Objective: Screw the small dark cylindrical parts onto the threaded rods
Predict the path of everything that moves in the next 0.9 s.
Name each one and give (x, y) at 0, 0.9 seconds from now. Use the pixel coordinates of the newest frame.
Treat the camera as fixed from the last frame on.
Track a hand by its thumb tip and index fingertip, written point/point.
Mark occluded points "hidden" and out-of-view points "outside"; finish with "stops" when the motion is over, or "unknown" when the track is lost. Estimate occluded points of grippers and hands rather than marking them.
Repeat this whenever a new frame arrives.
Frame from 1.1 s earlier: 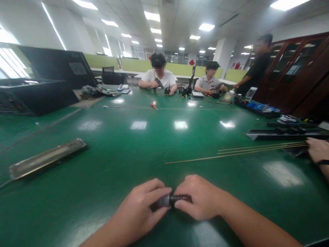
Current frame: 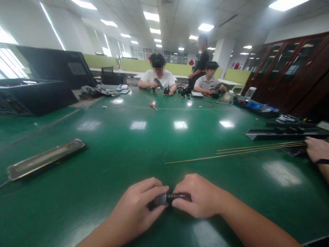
right hand: (173, 205)/(184, 205) (169, 200)/(174, 205)

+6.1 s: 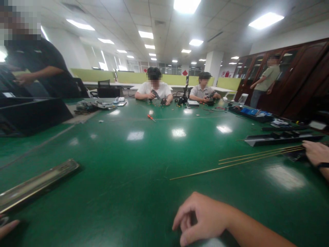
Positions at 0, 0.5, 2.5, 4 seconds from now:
dark cylindrical part with threaded rod: hidden (145, 211) (168, 238) (163, 230)
right hand: outside/(172, 235) (181, 233)/(175, 205) (181, 246)/(179, 238) (184, 233)/(182, 228)

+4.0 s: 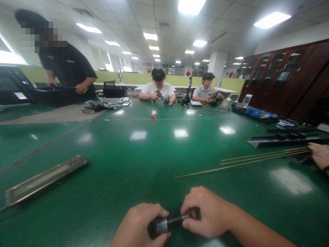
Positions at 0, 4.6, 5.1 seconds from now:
right hand: (185, 228)/(184, 224) (180, 238)/(173, 222) (183, 221)/(176, 197)

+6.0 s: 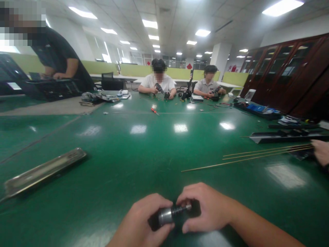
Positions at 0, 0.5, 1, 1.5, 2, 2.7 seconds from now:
right hand: (183, 242)/(178, 211) (180, 225)/(177, 218) (180, 220)/(178, 215) (181, 219)/(179, 214) stops

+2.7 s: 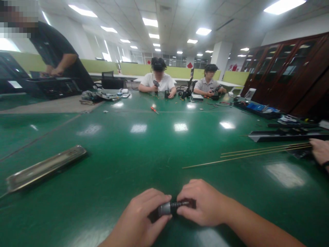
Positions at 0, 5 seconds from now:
right hand: (178, 214)/(178, 208) (183, 245)/(172, 220)

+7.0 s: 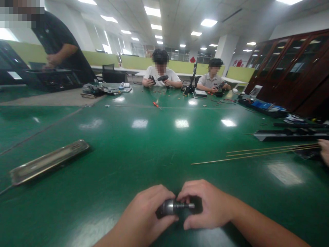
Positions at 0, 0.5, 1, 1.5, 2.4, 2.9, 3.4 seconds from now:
right hand: (185, 238)/(178, 207) (182, 221)/(181, 216) (184, 218)/(182, 214) (183, 221)/(182, 213) (186, 216)/(185, 211) (187, 213)/(186, 210) (185, 211)/(187, 209)

